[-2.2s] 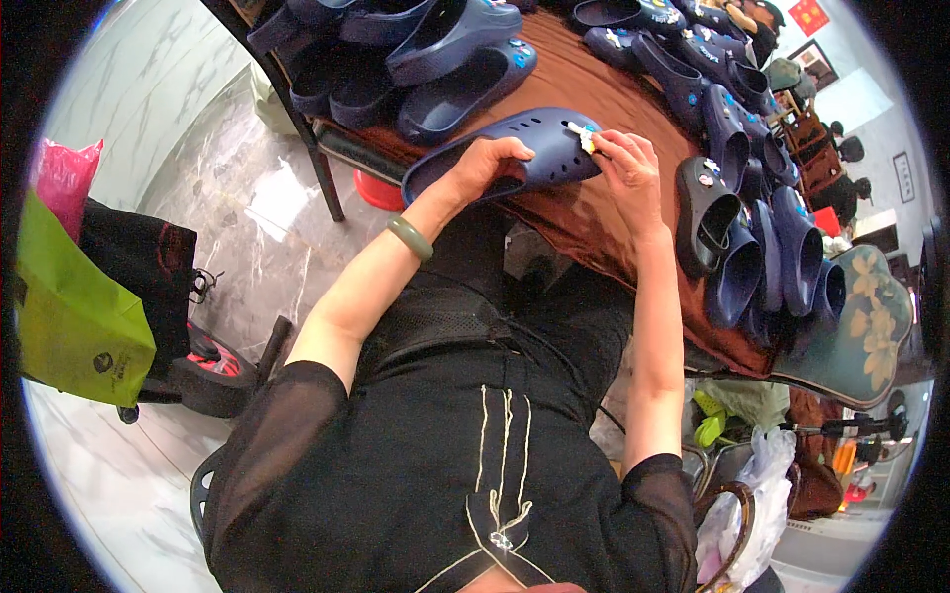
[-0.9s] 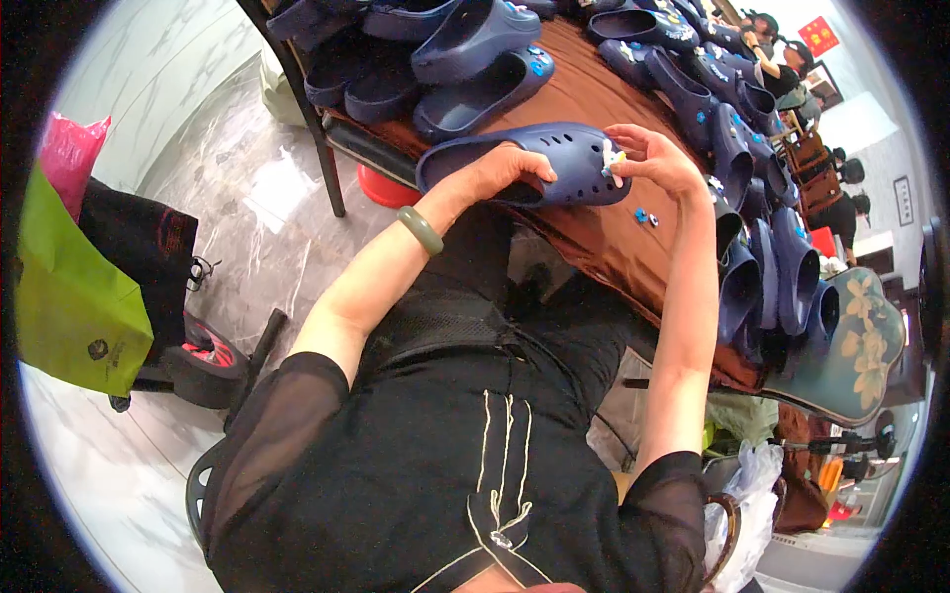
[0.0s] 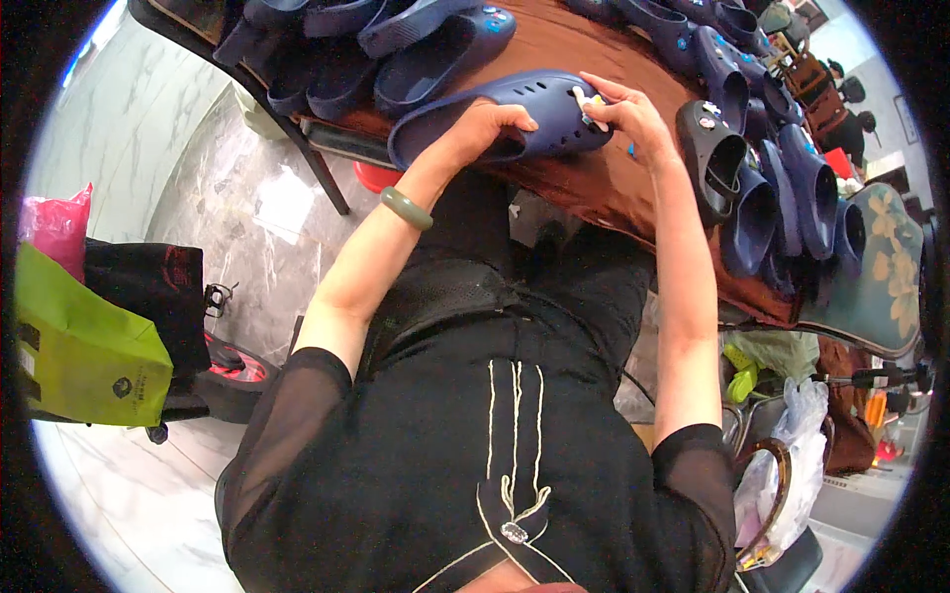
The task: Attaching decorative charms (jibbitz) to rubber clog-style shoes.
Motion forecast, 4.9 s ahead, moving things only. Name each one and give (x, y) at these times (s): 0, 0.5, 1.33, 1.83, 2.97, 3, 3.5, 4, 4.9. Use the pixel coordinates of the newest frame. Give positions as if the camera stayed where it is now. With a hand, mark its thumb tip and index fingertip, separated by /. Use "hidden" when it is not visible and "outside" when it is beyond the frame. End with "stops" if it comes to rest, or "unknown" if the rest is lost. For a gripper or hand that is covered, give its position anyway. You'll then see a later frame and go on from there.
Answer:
navy blue clog: (505, 119) (505, 118) (515, 124) (512, 124) (511, 136) (510, 136) (499, 92) (514, 125) (514, 142)
white and yellow figure charm: (591, 108) (584, 96) (589, 116) (580, 109) (593, 126) (592, 124) (531, 42) (592, 114) hidden
pink and white charm: hidden hidden hidden hidden hidden hidden (565, 96) (560, 102) (549, 116)
blue flower charm: (632, 150) hidden hidden (631, 150) (657, 155) (658, 155) hidden hidden hidden
left hand: (530, 123)/(537, 123) (531, 119)/(537, 116) (521, 125)/(528, 126) (503, 113)/(509, 112) (510, 144)/(518, 147) (511, 144)/(519, 146) (477, 70)/(476, 75) (507, 133)/(514, 132) (544, 154)/(563, 127)
right hand: (586, 109)/(579, 80) (583, 105)/(591, 96) (593, 104)/(592, 90) (634, 155)/(638, 140) (654, 160)/(660, 147) (655, 160)/(661, 148) (620, 119)/(617, 104) (627, 96)/(621, 92) (555, 109)/(552, 88)

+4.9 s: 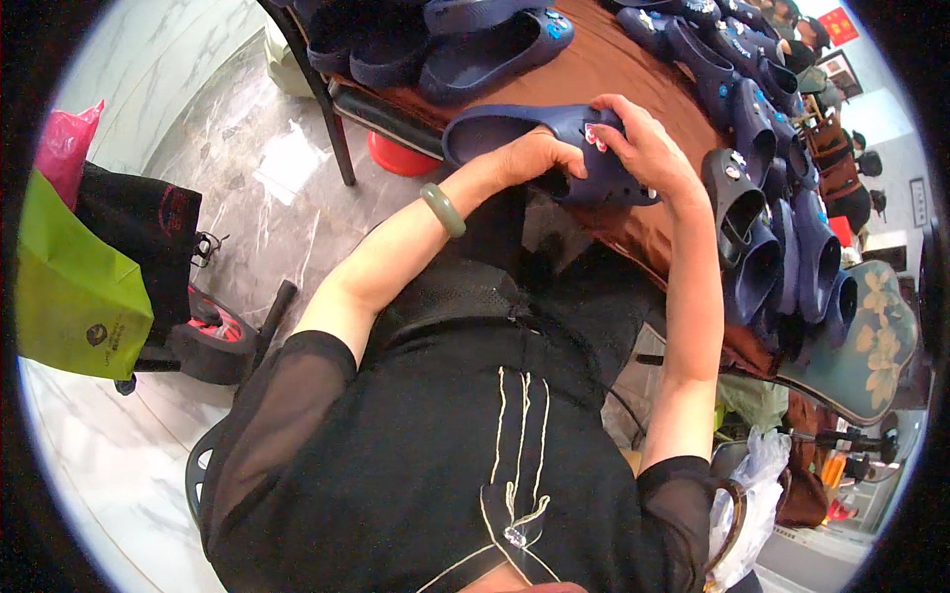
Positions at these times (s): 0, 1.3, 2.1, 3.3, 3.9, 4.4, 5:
navy blue clog: (552, 151) (562, 126) (557, 125) (557, 114) stops
pink and white charm: (594, 135) (580, 93) (579, 95) (587, 86) (584, 86) (587, 85) (591, 91)
blue flower charm: hidden (650, 181) (601, 147) (599, 144) (600, 145) (594, 131) (598, 142)
left hand: (580, 170)/(602, 148) (579, 100)/(589, 100) (596, 117)/(604, 114) (600, 133)/(600, 122) (599, 131)/(601, 123) (592, 132)/(592, 121) (594, 152)/(575, 143)
right hand: (599, 128)/(600, 107) (645, 185)/(654, 175) (601, 164)/(608, 149) (599, 160)/(608, 148) (602, 144)/(606, 139) (593, 137)/(597, 137) (596, 143)/(601, 152)

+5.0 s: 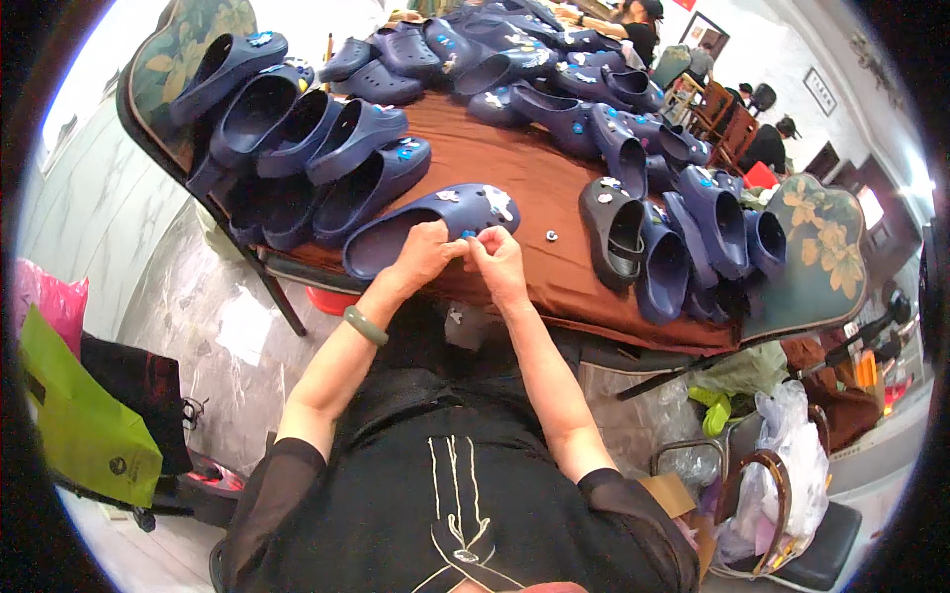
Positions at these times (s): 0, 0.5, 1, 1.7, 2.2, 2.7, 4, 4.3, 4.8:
navy blue clog: (432, 227) (437, 270) (434, 274) (435, 274) (436, 270) (436, 271) (433, 271) (444, 258) (438, 258)
white and yellow figure charm: (499, 203) (513, 245) hidden hidden hidden hidden hidden (514, 228) (501, 228)
pink and white charm: (447, 196) (459, 241) (459, 241) (459, 237) (461, 238) (461, 238) (454, 239) (453, 221) (445, 224)
blue flower charm: (469, 234) (477, 285) (474, 287) (476, 279) (479, 283) (477, 284) hidden hidden hidden
left hand: (469, 244)/(454, 243) (474, 293)/(451, 293) (471, 295)/(464, 283) (475, 282)/(469, 273) (464, 288)/(465, 283) (466, 288)/(465, 279) (478, 282)/(480, 272) (482, 274)/(476, 255) (470, 267)/(467, 253)
right hand: (467, 236)/(475, 241) (485, 295)/(497, 290) (483, 291)/(490, 247) (483, 287)/(489, 245) (483, 292)/(489, 249) (480, 290)/(489, 251) (484, 287)/(494, 249) (577, 245)/(578, 240) (548, 234)/(554, 228)

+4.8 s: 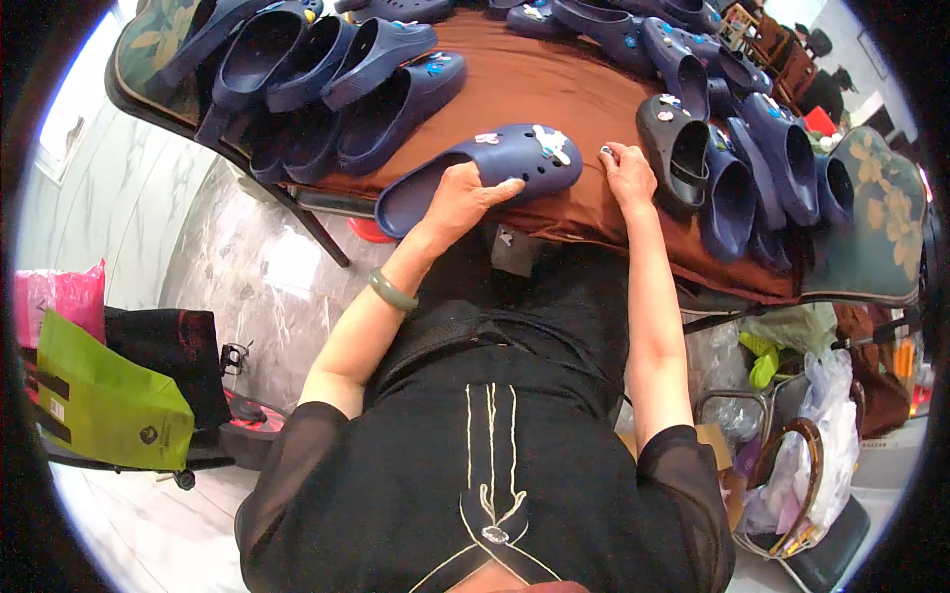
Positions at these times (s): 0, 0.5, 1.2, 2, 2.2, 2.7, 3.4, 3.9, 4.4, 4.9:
navy blue clog: (479, 175) (472, 172) (473, 175) (468, 175) (461, 82) (336, 24) (348, 20) (342, 50) stops
white and yellow figure charm: (551, 142) (551, 136) (552, 141) (547, 140) (529, 21) outside outside hidden hidden hidden
blue flower charm: hidden hidden hidden (510, 179) (484, 55) outside outside outside outside hidden
small round white charm: (607, 150) (550, 161) (545, 167) (537, 163) (520, 41) hidden hidden hidden hidden hidden
black clog with strap: (674, 153) (674, 153) (674, 153) (674, 153) (674, 153) (674, 153) (673, 146) (640, 151) (584, 166) (521, 189)
white and blue figure charm: (669, 101) (669, 101) (669, 101) (669, 101) (669, 101) (669, 101) (671, 103) (650, 104) (641, 128) (589, 169)
red and white round charm: (665, 116) (665, 116) (665, 116) (665, 116) (665, 116) (665, 116) (663, 117) (630, 117) (646, 145) (576, 196)
blue flower charm: hidden hidden hidden hidden hidden hidden hidden hidden (638, 153) (549, 206)
left hand: (517, 184)/(513, 169) (519, 178)/(515, 162) (522, 184)/(525, 169) (511, 194)/(510, 171) (487, 78)/(489, 61) (380, 7)/(364, 1) (376, 38)/(346, 27) (509, 109)/(488, 87) (543, 159)/(555, 144) (484, 168)/(464, 173)
right hand: (604, 152)/(610, 146) (553, 168)/(558, 156) (551, 179)/(546, 167) (593, 177)/(587, 159) (595, 177)/(589, 164) (571, 180)/(572, 176) (647, 173)/(668, 166) (603, 175)/(622, 180) (572, 183)/(574, 180) (587, 188)/(581, 154)

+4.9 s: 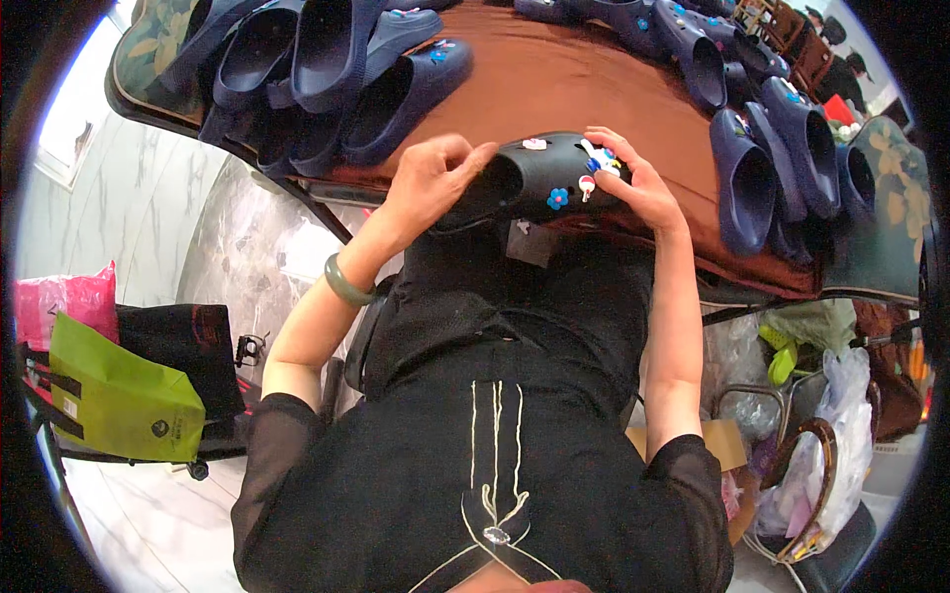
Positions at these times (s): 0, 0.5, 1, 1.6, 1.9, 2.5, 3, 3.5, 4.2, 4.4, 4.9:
black clog with strap: (527, 179) (517, 185) (512, 192) (515, 191) (511, 190) (498, 196) stops
white and blue figure charm: (600, 157) (583, 155) (585, 160) (637, 146) (629, 150) stops
red and white round charm: (586, 185) (579, 189) (575, 199) (581, 196) (579, 194) (577, 154) hidden hidden hidden hidden hidden
pink and white charm: (534, 144) (529, 146) (525, 152) (528, 150) (526, 151) (520, 158) (516, 156) hidden hidden hidden hidden
blue flower charm: (558, 197) (549, 197) (547, 210) (552, 205) (551, 206) (548, 220) (546, 217) (550, 215) (553, 222) stops
left hand: (488, 159)/(469, 164) (543, 174)/(556, 163) (539, 197)/(557, 177) (540, 187)/(552, 180) (539, 182)/(548, 173) (535, 207)/(547, 197) (533, 202)/(543, 191) (533, 192)/(541, 184) (521, 173)/(525, 162) stops
right hand: (597, 177)/(591, 141) (584, 169)/(586, 142) (585, 170)/(589, 147) (626, 155)/(638, 123) (572, 209)/(565, 168) (594, 145)/(585, 144) (529, 155)/(527, 153) (523, 152)/(523, 147) (521, 159)/(538, 152) (522, 160)/(536, 152) (523, 159)/(534, 160)

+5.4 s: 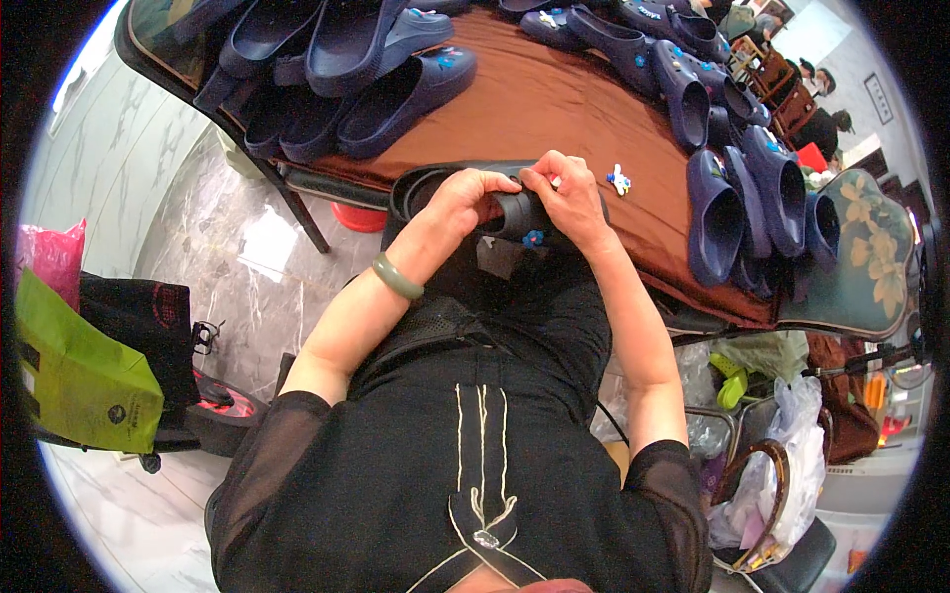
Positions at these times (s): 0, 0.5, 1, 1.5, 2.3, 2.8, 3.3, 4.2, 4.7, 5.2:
black clog with strap: (496, 205) (505, 203) (515, 183) (508, 176) (514, 175) (512, 174) (500, 181) (509, 182) (493, 169) (495, 172)
white and blue figure charm: (619, 179) (619, 179) (619, 179) (619, 179) (619, 179) (616, 153) (579, 159) (574, 160) (555, 149) (548, 156)
pink and white charm: hidden (588, 157) (633, 188) stops
blue flower charm: (533, 239) (536, 229) (548, 199) (548, 182) (643, 182) hidden hidden (641, 179) stops
left hand: (510, 186)/(517, 178) (518, 166)/(521, 168) (511, 133)/(515, 147) (546, 152)/(554, 156) (547, 153)/(548, 169) (546, 154)/(547, 172) (545, 166)/(550, 179) (545, 157)/(543, 169) (530, 145)/(533, 153) (535, 153)/(547, 158)
right hand: (524, 174)/(536, 178) (594, 148)/(592, 153) (636, 167)/(644, 159) (540, 186)/(551, 155) (626, 169)/(644, 153) (621, 161)/(620, 154) (595, 174)/(594, 156) (666, 167)/(663, 164) (631, 182)/(630, 182) (634, 185)/(632, 182)

